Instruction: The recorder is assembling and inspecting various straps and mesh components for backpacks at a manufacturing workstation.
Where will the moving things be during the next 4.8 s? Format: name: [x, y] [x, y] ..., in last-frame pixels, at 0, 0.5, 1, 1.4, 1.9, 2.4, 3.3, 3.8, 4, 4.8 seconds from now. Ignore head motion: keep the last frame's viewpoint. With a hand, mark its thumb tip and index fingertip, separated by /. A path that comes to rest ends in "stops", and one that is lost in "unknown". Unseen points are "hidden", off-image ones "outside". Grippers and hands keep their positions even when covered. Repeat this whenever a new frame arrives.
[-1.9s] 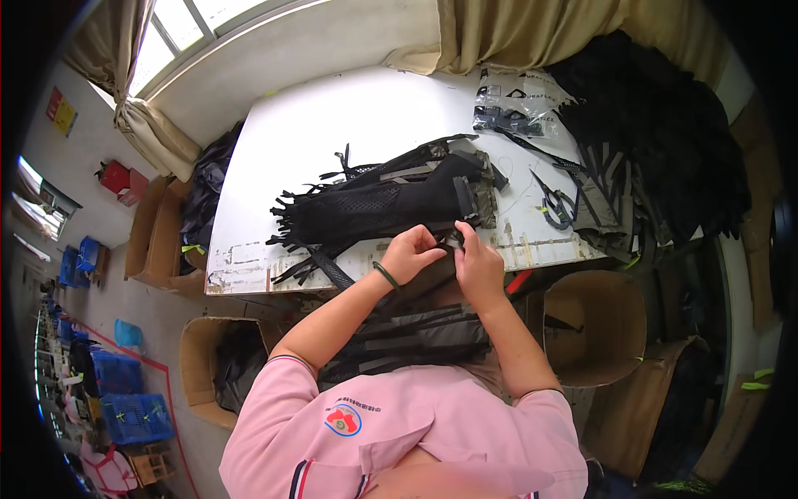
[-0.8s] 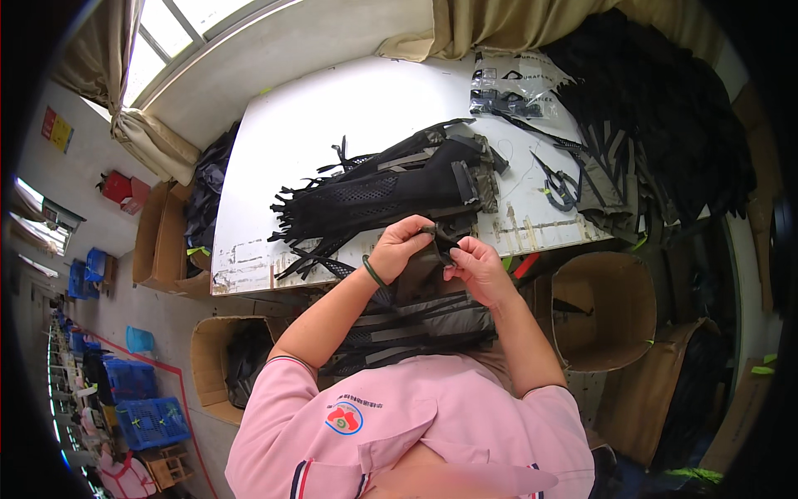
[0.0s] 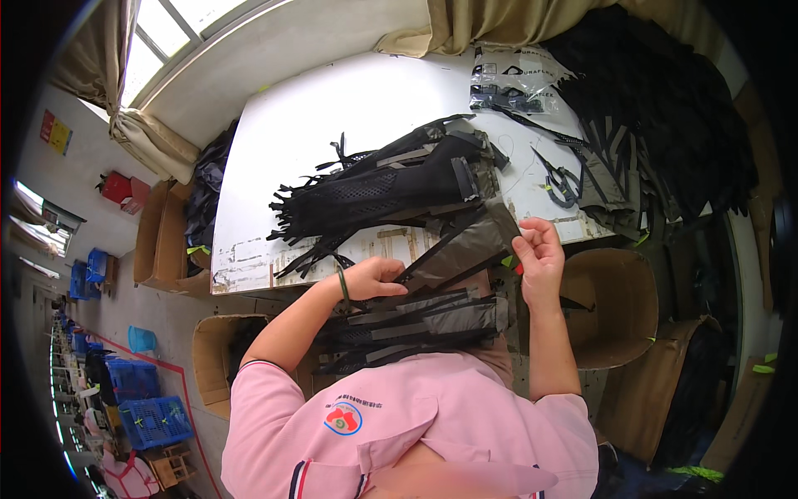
black and olive mesh shoulder strap: [418, 274] [407, 339] [413, 339] [413, 339] [413, 339] [413, 339] [413, 339] hidden hidden hidden
black and olive mesh shoulder strap: [387, 186] [387, 186] [402, 193] [393, 284] [391, 280] [397, 286] [424, 278] [415, 333] stops
black and olive mesh shoulder strap: hidden hidden hidden hidden [396, 199] [396, 199] [396, 199] [396, 199] [393, 195] [395, 292]
left hand: [406, 295]/[404, 285] [412, 251]/[413, 235] [460, 200]/[459, 187] [453, 246]/[444, 237] [455, 268]/[445, 263] [441, 248]/[449, 242] [411, 302]/[410, 292] [431, 238]/[435, 216] [439, 205]/[444, 185] [453, 251]/[440, 244]
right hand: [514, 239]/[521, 226] [497, 338]/[497, 334] [485, 247]/[514, 222] [470, 236]/[474, 216] [472, 234]/[477, 244] [461, 279]/[448, 268] [508, 241]/[513, 246] [488, 331]/[502, 327] [499, 316]/[513, 311] [464, 237]/[465, 226]

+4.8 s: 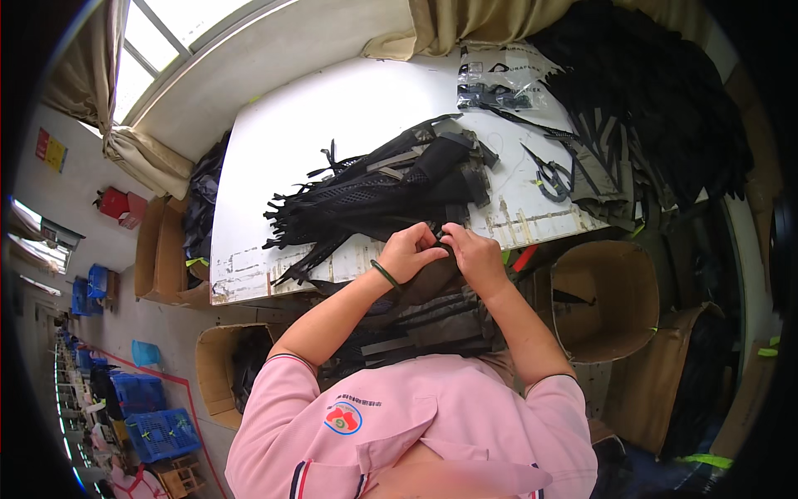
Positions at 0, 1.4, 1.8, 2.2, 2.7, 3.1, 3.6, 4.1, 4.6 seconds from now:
black and olive mesh shoulder strap: [387, 297] [388, 311] [387, 314] [415, 320] [407, 340] stops
black and olive mesh shoulder strap: hidden [397, 234] [397, 234] [397, 234] [388, 236] [378, 273] [377, 280] [375, 274] [377, 291]
left hand: [444, 252]/[430, 246] [434, 263]/[432, 267] [431, 257]/[434, 270] [387, 344]/[376, 333] [437, 292]/[437, 268] [454, 261]/[450, 259] [451, 286]/[446, 280] [438, 270]/[443, 265] [446, 275]/[446, 274]
right hand: [454, 238]/[453, 227] [465, 255]/[471, 248] [457, 256]/[465, 256] [497, 295]/[511, 298] [470, 259]/[474, 271] [456, 263]/[469, 245] [475, 245]/[480, 253] [453, 285]/[445, 287] [462, 268]/[465, 262]

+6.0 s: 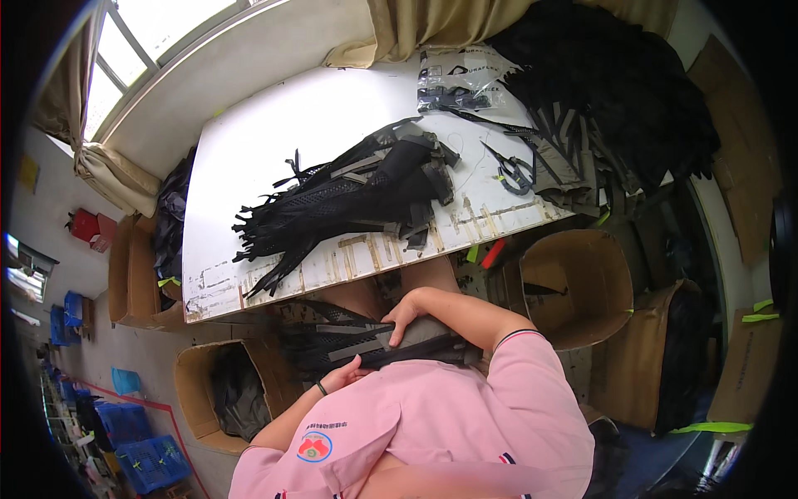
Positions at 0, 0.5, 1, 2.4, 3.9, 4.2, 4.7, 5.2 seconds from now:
bundle of black and olive straps: [380, 343] [360, 302] [560, 56] [547, 133] stops
black and olive mesh shoulder strap: hidden hidden hidden [363, 328] [367, 346] [373, 342] [363, 347] [370, 346]
left hand: [362, 360]/[377, 377] [356, 331]/[353, 305] [399, 197]/[388, 166] [397, 269]/[399, 263] [390, 279]/[394, 273] [392, 279]/[397, 271] [403, 289]/[401, 288] [404, 288]/[403, 288]
right hand: [396, 351]/[385, 337] [400, 328]/[364, 287] [566, 72]/[572, 45] [405, 272]/[405, 250] [414, 292]/[409, 293] [417, 288]/[417, 287] [408, 302]/[412, 303] [409, 302]/[414, 309]

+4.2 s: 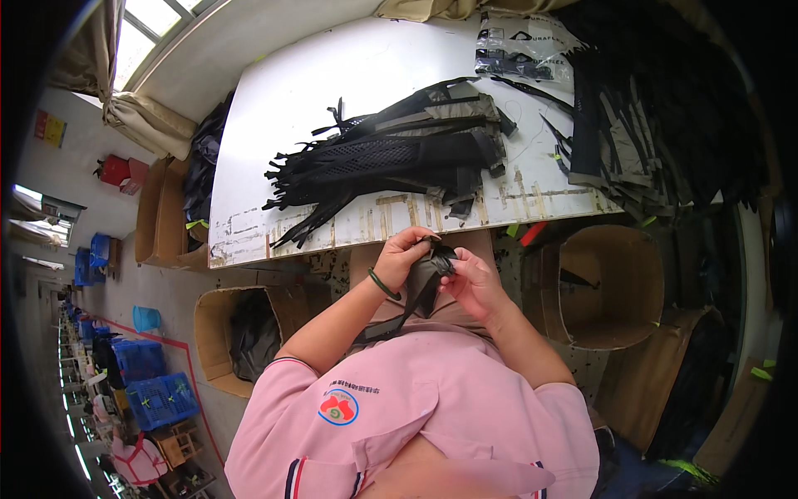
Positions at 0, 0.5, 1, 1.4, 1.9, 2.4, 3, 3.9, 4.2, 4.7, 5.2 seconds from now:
black and olive mesh shoulder strap: [399, 314] [387, 316] [396, 316] [396, 318] [390, 322] [402, 317] [422, 305] [415, 305] stops
black and olive mesh shoulder strap: [399, 152] [399, 152] [399, 152] [399, 152] [399, 152] [399, 152] [410, 155] [374, 253] [373, 264] [376, 272] [384, 279]
left hand: [429, 247]/[435, 239] [440, 259]/[438, 257] [440, 259]/[440, 258] [437, 279]/[439, 275] [437, 291]/[437, 284] [451, 303]/[449, 293] [418, 294]/[414, 280] [454, 209]/[442, 209] [453, 238]/[439, 235] [437, 237]/[442, 232] [441, 246]/[441, 237]
right hand: [454, 261]/[455, 260] [442, 274]/[446, 274] [444, 273]/[447, 282] [456, 274]/[458, 281] [475, 251]/[474, 263] [464, 250]/[472, 252] [500, 160]/[514, 163] [462, 210]/[467, 192] [461, 196]/[471, 202] [451, 244]/[442, 246] [453, 239]/[458, 233]

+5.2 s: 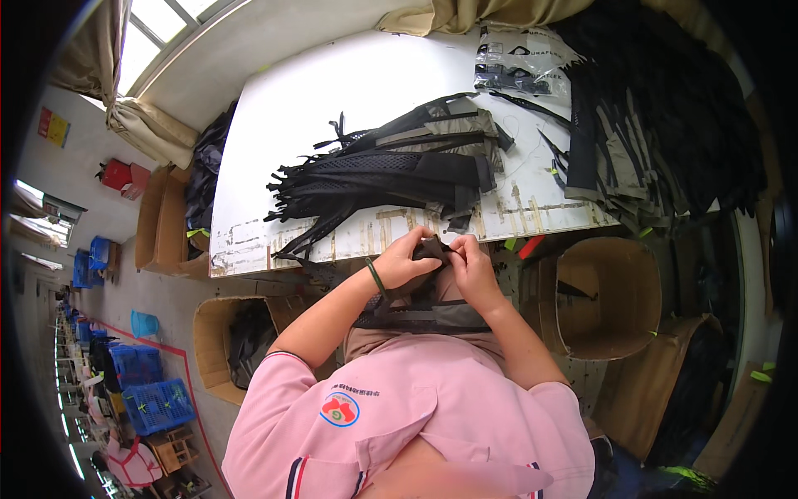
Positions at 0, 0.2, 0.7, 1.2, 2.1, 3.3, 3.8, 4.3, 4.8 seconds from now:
black and olive mesh shoulder strap: [384, 292] [388, 293] [393, 287] [419, 316] [416, 317] [416, 317] [416, 317] hidden hidden
black and olive mesh shoulder strap: [399, 166] [399, 166] [399, 166] [399, 166] [383, 213] [382, 239] [384, 239] [417, 311] [413, 320]
black and olive mesh shoulder strap: hidden hidden hidden hidden hidden [403, 185] [403, 185] [403, 185] [387, 187]
left hand: [440, 260]/[440, 251] [436, 247]/[432, 257] [445, 276]/[435, 273] [371, 329]/[361, 319] [453, 222]/[441, 219] [445, 255]/[452, 239] [443, 225]/[441, 243] [368, 324]/[362, 312] [433, 219]/[447, 204]
right hand: [451, 253]/[456, 247] [462, 245]/[468, 242] [446, 240]/[455, 240] [499, 240]/[510, 242] [467, 220]/[469, 205] [454, 239]/[458, 236] [448, 234]/[452, 232] [489, 296]/[502, 295] [480, 262]/[493, 246]

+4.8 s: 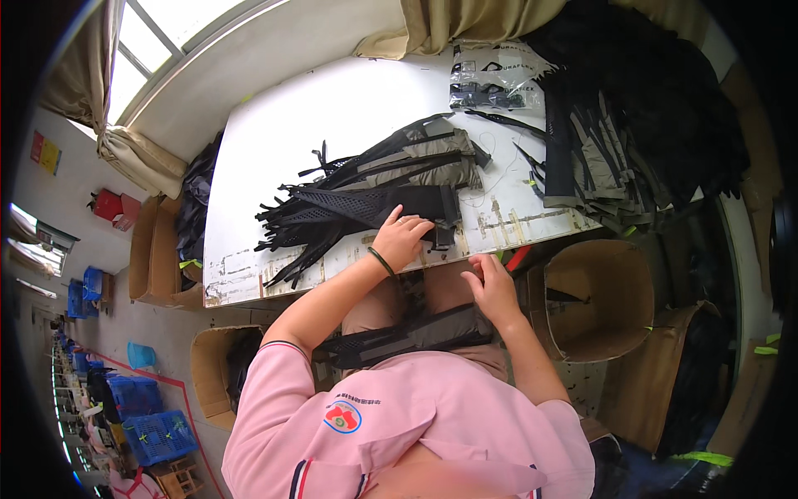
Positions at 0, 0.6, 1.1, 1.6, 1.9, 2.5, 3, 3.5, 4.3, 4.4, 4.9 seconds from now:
black and olive mesh shoulder strap: [369, 212] [363, 254] [368, 261] [363, 266] [361, 276] [367, 278] [409, 319] [408, 335] stops
black and olive mesh shoulder strap: hidden [379, 202] [379, 202] [379, 202] [379, 202] [379, 202] [379, 202] [370, 205] [358, 271] [362, 275] [360, 279]
left hand: [418, 239]/[430, 224] [430, 246]/[418, 242] [432, 268]/[424, 261] [414, 255]/[421, 248] [423, 258]/[425, 251] [415, 239]/[412, 268] [358, 345]/[349, 337] [419, 239]/[428, 210] [428, 244]/[415, 243] [434, 250]/[421, 248] [428, 259]/[425, 256]
right hand: [465, 277]/[478, 261] [440, 237]/[440, 225] [446, 243]/[448, 252] [439, 270]/[429, 265] [442, 254]/[444, 253] [442, 240]/[439, 241] [500, 281]/[506, 282] [448, 218]/[462, 222] [437, 234]/[440, 226] [439, 224]/[447, 226] [447, 247]/[442, 251]

